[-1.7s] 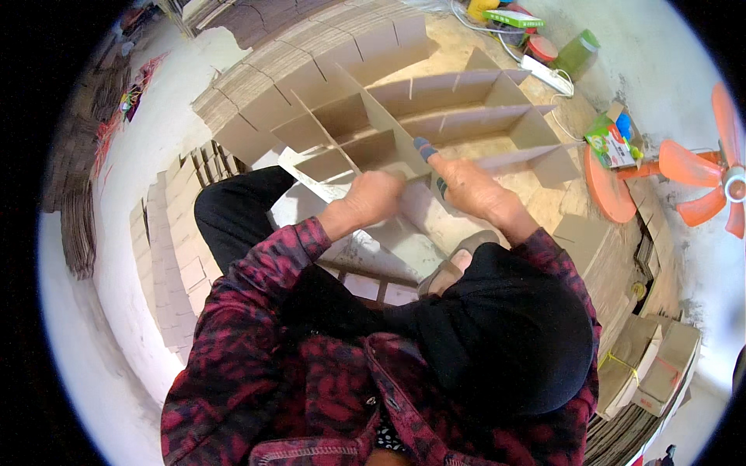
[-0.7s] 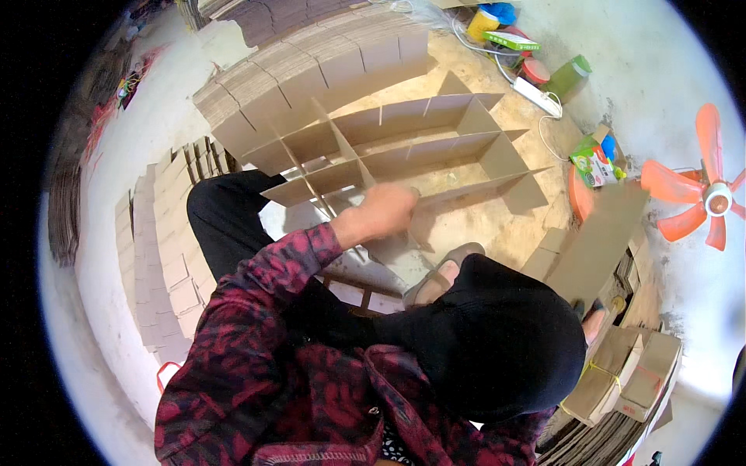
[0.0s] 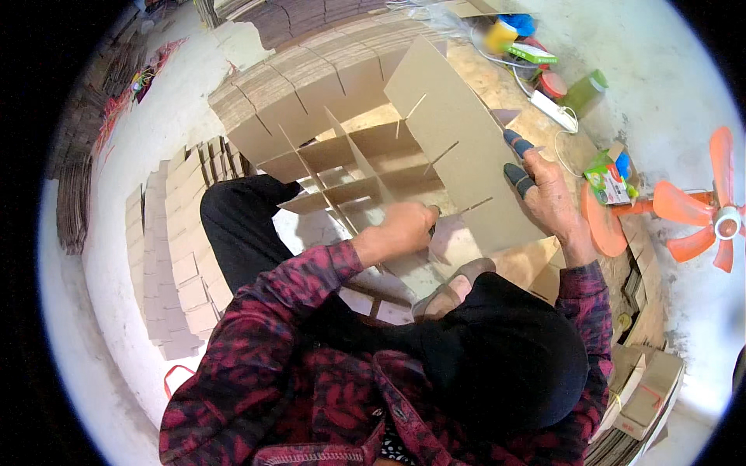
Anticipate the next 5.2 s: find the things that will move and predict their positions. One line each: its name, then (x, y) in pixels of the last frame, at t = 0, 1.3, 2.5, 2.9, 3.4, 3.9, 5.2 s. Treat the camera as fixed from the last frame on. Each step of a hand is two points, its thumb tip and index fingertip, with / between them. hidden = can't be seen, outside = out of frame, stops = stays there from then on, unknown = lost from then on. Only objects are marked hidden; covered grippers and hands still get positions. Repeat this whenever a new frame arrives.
cardboard divider grid: (379, 175) (390, 175) (413, 176) (415, 174) (406, 177) (414, 169) (404, 181)
short slotted cardboard strip: (460, 157) (432, 147) (427, 184) (426, 173) (417, 160) (416, 159) (422, 160)
short slotted cardboard strip: hidden hidden (597, 290) (572, 200) (510, 147) (483, 156) (472, 159)
left hand: (425, 233)/(426, 226) (421, 239)/(423, 227) (395, 232)/(402, 223) (424, 221)/(433, 210) (459, 225)/(460, 218) (463, 227)/(466, 219) (383, 267)/(405, 248)
right hand: (512, 170)/(511, 134) (484, 175)/(469, 151) (574, 331)/(596, 333) (590, 261)/(610, 239) (554, 166)/(550, 136) (520, 193)/(508, 163) (500, 161)/(496, 146)

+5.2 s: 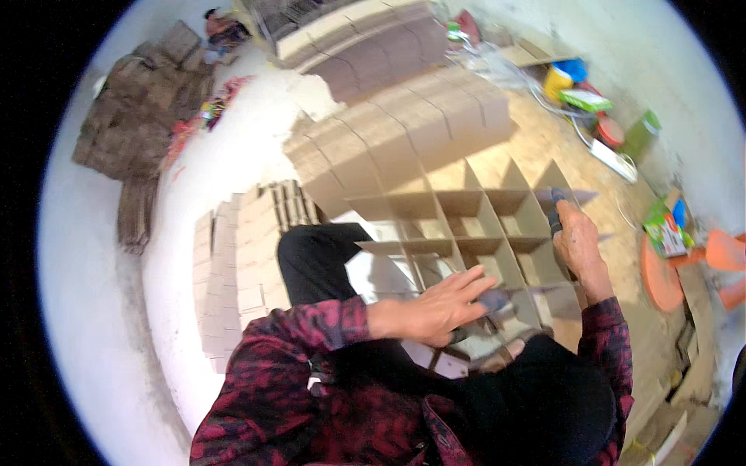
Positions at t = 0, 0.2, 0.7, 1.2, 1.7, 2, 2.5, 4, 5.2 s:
cardboard divider grid: (478, 245) (488, 240) (481, 271) (266, 175) (271, 289) (271, 289) (271, 289) hidden hidden
short slotted cardboard strip: hidden hidden hidden hidden hidden hidden hidden (677, 323) (561, 105)
long slotted cardboard strip: hidden hidden hidden hidden hidden hidden hidden (427, 123) (473, 166)
left hand: (452, 328)/(474, 312) (409, 333)/(431, 312) (466, 280)/(473, 272) (237, 259)/(226, 239) (227, 188)/(241, 160) (102, 190)/(164, 100) (282, 295)/(283, 276) (460, 116)/(459, 108) (510, 166)/(516, 161)
right hand: (568, 228)/(564, 212) (549, 225)/(546, 206) (604, 383)/(618, 380) (583, 393)/(608, 390) (589, 411)/(614, 409) (589, 407)/(614, 404) (586, 410)/(604, 407) (618, 407)/(624, 401) (575, 187)/(589, 142)

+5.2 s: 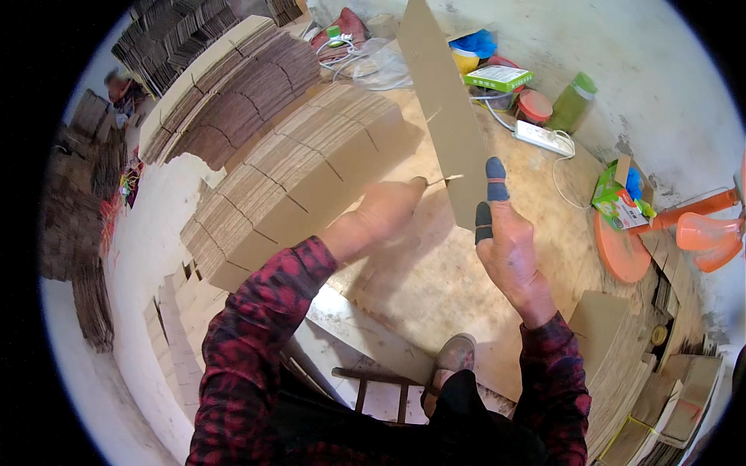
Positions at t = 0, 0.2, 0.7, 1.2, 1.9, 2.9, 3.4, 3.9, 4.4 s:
short slotted cardboard strip: (449, 116) (452, 132) (457, 173) (447, 160) (452, 191) (455, 201) (450, 211) (523, 177) (535, 182)
long slotted cardboard strip: (361, 216) (363, 233) (376, 252) (376, 252) (376, 252) (376, 252) (376, 252) (444, 278) (477, 292)
long slotted cardboard strip: hidden hidden (296, 178) (352, 205) (392, 236) (395, 270) (395, 270) (424, 239) (455, 248)
long slotted cardboard strip: hidden hidden hidden hidden hidden (344, 226) (350, 235) (399, 202) (405, 217)
cardboard divider grid: hidden hidden hidden hidden hidden hidden hidden (430, 233) (446, 247)
left hand: (404, 204)/(410, 193) (426, 219)/(432, 204) (347, 156)/(340, 130) (366, 198)/(370, 191) (439, 207)/(443, 192) (375, 209)/(384, 198) (400, 254)/(412, 237) (333, 345)/(346, 323) (389, 335)/(398, 324)
right hand: (489, 220)/(497, 164) (490, 228)/(488, 179) (492, 199)/(488, 170) (477, 207)/(474, 159) (494, 240)/(486, 198) (486, 248)/(474, 199) (474, 255)/(465, 217) (574, 217)/(567, 187) (562, 406)/(592, 389)

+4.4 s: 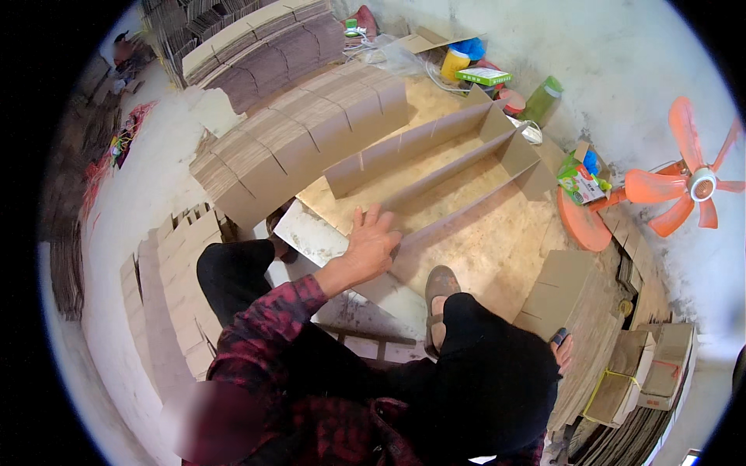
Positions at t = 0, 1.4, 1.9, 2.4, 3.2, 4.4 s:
short slotted cardboard strip: (554, 297) (406, 170) (406, 169) (402, 178) (392, 187) (370, 203)
left hand: (384, 251)/(392, 242) (399, 253)/(401, 245) (361, 217)/(363, 200) (345, 189)/(341, 161) (337, 187)/(340, 176) (416, 252)/(420, 243)
right hand: (538, 352)/(566, 333) (454, 199)/(447, 164) (454, 218)/(444, 172) (456, 236)/(444, 192) (444, 238)/(425, 195) (553, 363)/(563, 357)

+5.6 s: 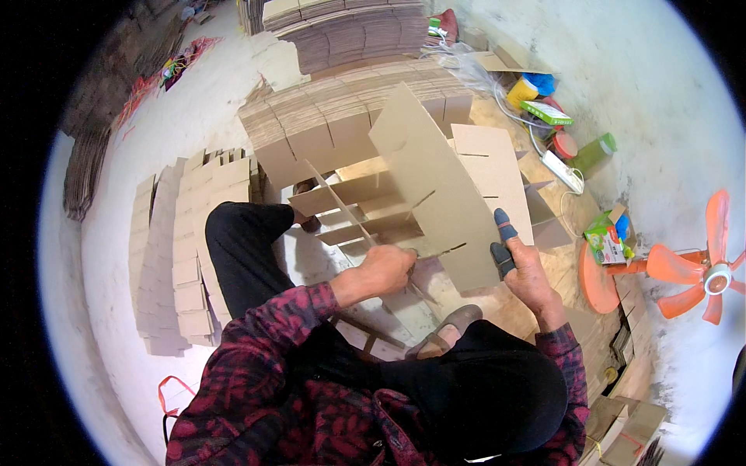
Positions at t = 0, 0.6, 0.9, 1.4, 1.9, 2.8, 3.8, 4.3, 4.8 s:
cardboard divider grid: (402, 216) (396, 217) (393, 215) (416, 217) (415, 209) (416, 201) (412, 207) (417, 208) (433, 215)
short slotted cardboard strip: (437, 186) (431, 184) (422, 200) (408, 217) (385, 197) (388, 199) stops
short slotted cardboard strip: (492, 175) (492, 175) (492, 175) (492, 175) (470, 216) (467, 171) (455, 165) (454, 188) (448, 210)
left hand: (401, 272)/(403, 266) (399, 275)/(404, 264) (397, 280)/(402, 269) (394, 277)/(398, 265) (407, 257)/(417, 246) (442, 254)/(448, 246) (440, 260)/(447, 253) (438, 265)/(445, 256) (430, 262)/(435, 256)
right hand: (498, 254)/(499, 214) (502, 255)/(493, 210) (498, 265)/(481, 221) (453, 274)/(447, 264) (494, 264)/(507, 247) (515, 232)/(504, 192) (512, 229)/(503, 189) (499, 238)/(486, 213) (535, 317)/(549, 300)

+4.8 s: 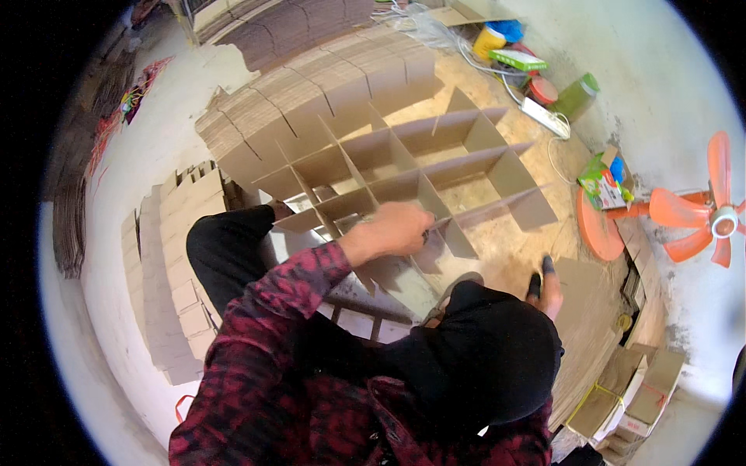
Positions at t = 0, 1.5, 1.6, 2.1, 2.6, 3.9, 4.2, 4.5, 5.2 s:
cardboard divider grid: (408, 186) (405, 189) (408, 190) (407, 191) (399, 191) (444, 250) (425, 150) (128, 185) (173, 234)
short slotted cardboard strip: (420, 181) (404, 176) (406, 176) (410, 178) (407, 177) hidden hidden hidden hidden
short slotted cardboard strip: (574, 303) (499, 155) (500, 153) (498, 149) (488, 168) hidden hidden hidden hidden
short slotted cardboard strip: hidden hidden hidden hidden hidden hidden hidden (590, 295) (540, 159)
left hand: (415, 237)/(419, 229) (446, 243)/(449, 233) (451, 241)/(455, 231) (457, 240)/(458, 231) (454, 249)/(456, 238) (383, 232)/(399, 225) (309, 170)/(319, 157) (113, 242)/(94, 221) (315, 119)/(319, 106)
right hand: (536, 276)/(548, 257) (546, 202)/(545, 172) (547, 198)/(544, 169) (550, 210)/(546, 178) (539, 211)/(529, 183) (525, 334)/(538, 324) (537, 363)/(556, 356) (552, 364)/(567, 359) (536, 252)/(551, 235)

